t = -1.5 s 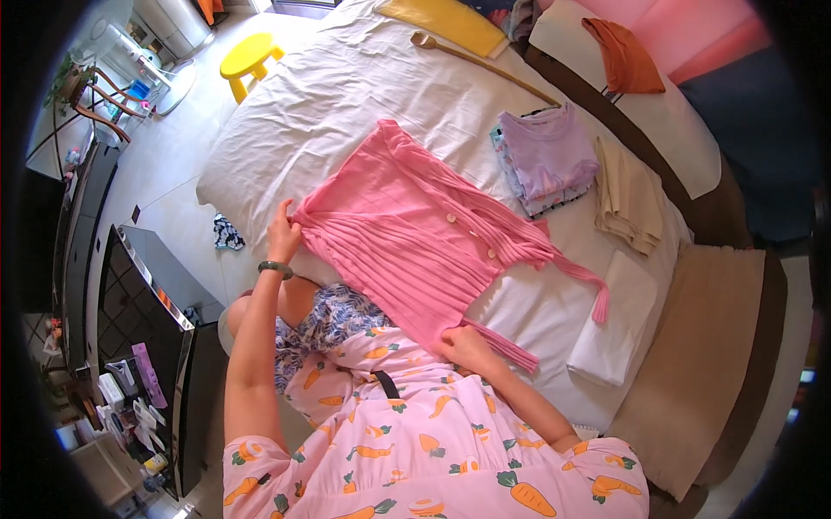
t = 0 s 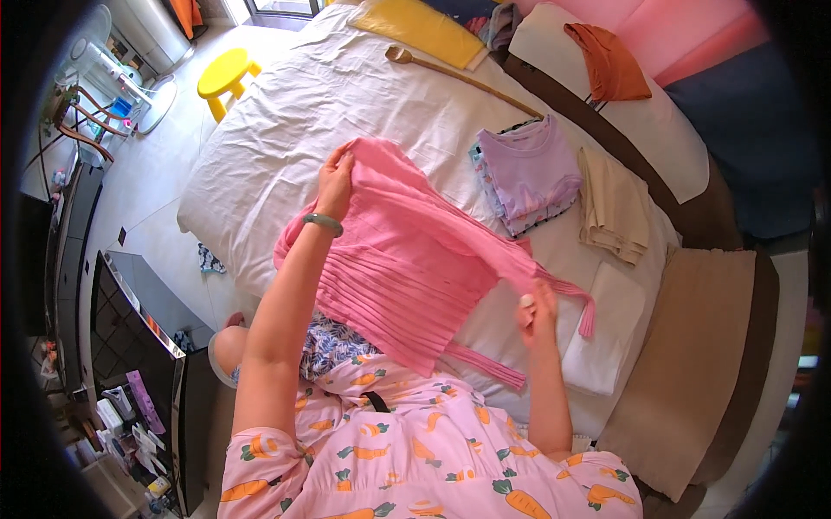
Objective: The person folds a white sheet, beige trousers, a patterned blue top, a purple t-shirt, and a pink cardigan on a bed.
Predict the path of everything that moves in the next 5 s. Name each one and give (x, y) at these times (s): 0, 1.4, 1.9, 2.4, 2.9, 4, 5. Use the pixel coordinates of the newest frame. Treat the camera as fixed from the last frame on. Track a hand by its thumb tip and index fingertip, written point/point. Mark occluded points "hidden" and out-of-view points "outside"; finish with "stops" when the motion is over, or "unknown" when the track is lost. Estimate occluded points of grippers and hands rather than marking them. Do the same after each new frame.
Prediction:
pink ribbed cardigan: (403, 253) (401, 252) (401, 250) (405, 255) (390, 257) (388, 252) (377, 255)
left hand: (352, 153)/(356, 143) (392, 176)/(400, 155) (377, 142)/(378, 140) (413, 236)/(418, 220) (378, 317)/(392, 315) (296, 306)/(290, 293) (316, 278)/(315, 263)
right hand: (536, 284)/(533, 289) (551, 240)/(559, 240) (527, 235)/(531, 235) (571, 272)/(577, 270) (441, 286)/(438, 274) (432, 165)/(429, 161) (413, 189)/(410, 182)

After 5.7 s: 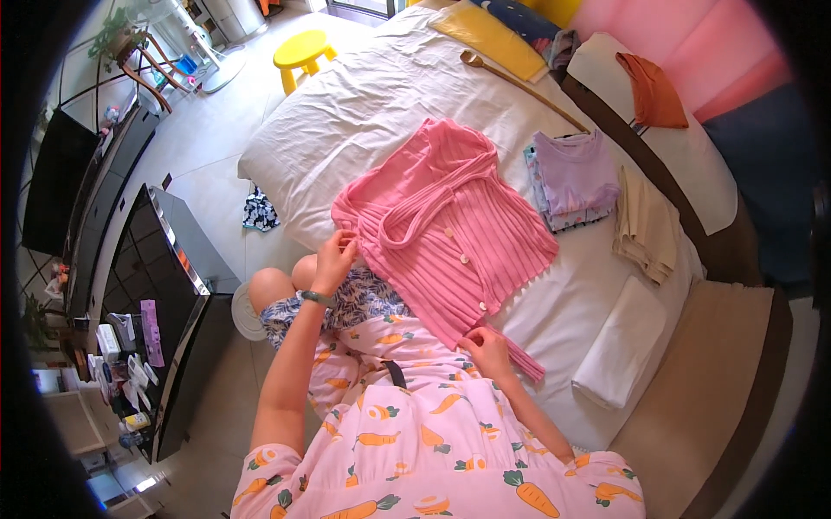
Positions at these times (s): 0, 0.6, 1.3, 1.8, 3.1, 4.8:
pink ribbed cardigan: (444, 234) (445, 227) (449, 225) (446, 225) (473, 205) (423, 219)
left hand: (355, 241)/(355, 235) (342, 214)/(337, 213) (352, 209)/(351, 199) (342, 218)/(344, 220) (425, 146)/(403, 135) (376, 184)/(373, 175)
right hand: (462, 338)/(469, 338) (454, 330)/(463, 329) (511, 226)/(509, 220) (457, 346)/(460, 328) (529, 265)/(526, 273) (585, 228)/(583, 219)

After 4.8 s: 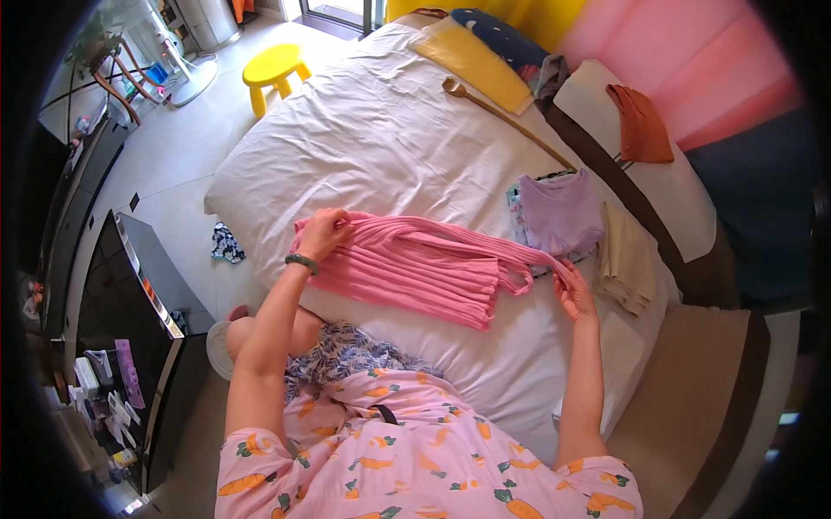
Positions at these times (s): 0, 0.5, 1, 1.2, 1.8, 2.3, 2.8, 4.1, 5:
pink ribbed cardigan: (403, 266) (403, 267) (402, 270) (408, 270) (399, 268) (395, 267) (400, 269) (394, 266) (344, 240)
left hand: (352, 228)/(349, 218) (344, 221)/(342, 219) (369, 252)/(374, 245) (403, 269)/(411, 264) (362, 261)/(358, 249) (367, 269)/(370, 260) (417, 251)/(426, 237) (452, 317)/(448, 264) (293, 241)/(303, 233)
right hand: (566, 270)/(564, 259) (616, 270)/(612, 272) (574, 311)/(569, 312) (492, 291)/(486, 289) (534, 277)/(539, 278) (558, 290)/(557, 275) (546, 319)/(554, 309) (518, 291)/(502, 289) (331, 216)/(325, 212)

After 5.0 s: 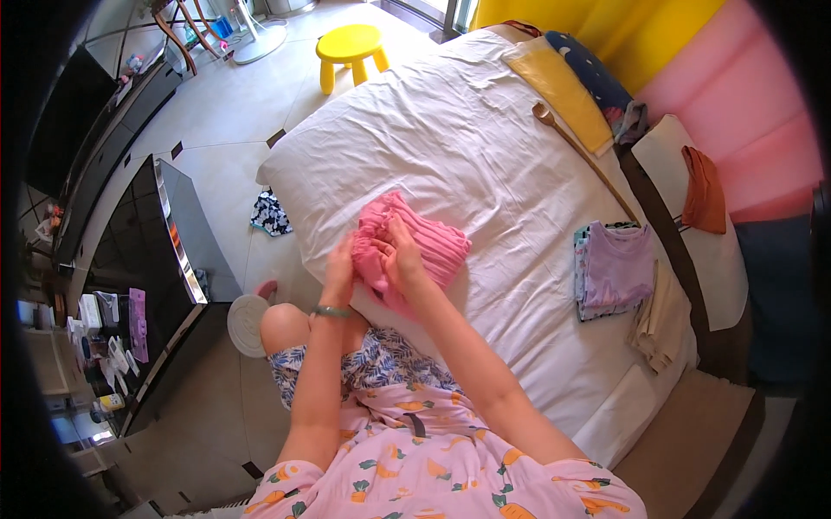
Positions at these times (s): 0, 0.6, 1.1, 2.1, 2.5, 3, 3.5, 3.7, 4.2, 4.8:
pink ribbed cardigan: (409, 249) (398, 258) (443, 294) (711, 327) (667, 318) stops
purple t-shirt: (618, 267) (618, 267) (618, 267) (618, 267) (618, 267) (618, 267) (619, 267) (618, 270) (526, 358) (529, 359)
patterned light blue top: (597, 285) (597, 285) (597, 285) (597, 285) (597, 285) (597, 285) (601, 291) (600, 290) (518, 379) (536, 401)
dark teal patterned garment: (610, 315) (610, 315) (610, 315) (610, 315) (610, 315) (610, 315) (594, 315) (588, 308) (531, 303) (531, 299)
left hand: (349, 237)/(360, 229) (361, 264)/(363, 259) (440, 288)/(443, 272) (409, 343)/(414, 330) (401, 353)/(407, 345) (406, 362)/(413, 352) (410, 367)/(417, 358) (430, 361)/(437, 353) (451, 326)/(474, 330) (473, 353)/(460, 336)
right hand: (397, 221)/(389, 213) (383, 229)/(395, 222) (443, 304)/(441, 245) (709, 318)/(712, 321) (650, 303)/(667, 295) (645, 291)/(656, 290) (611, 285)/(607, 285) (608, 279)/(600, 282) (504, 384)/(489, 382) (531, 378)/(540, 372)

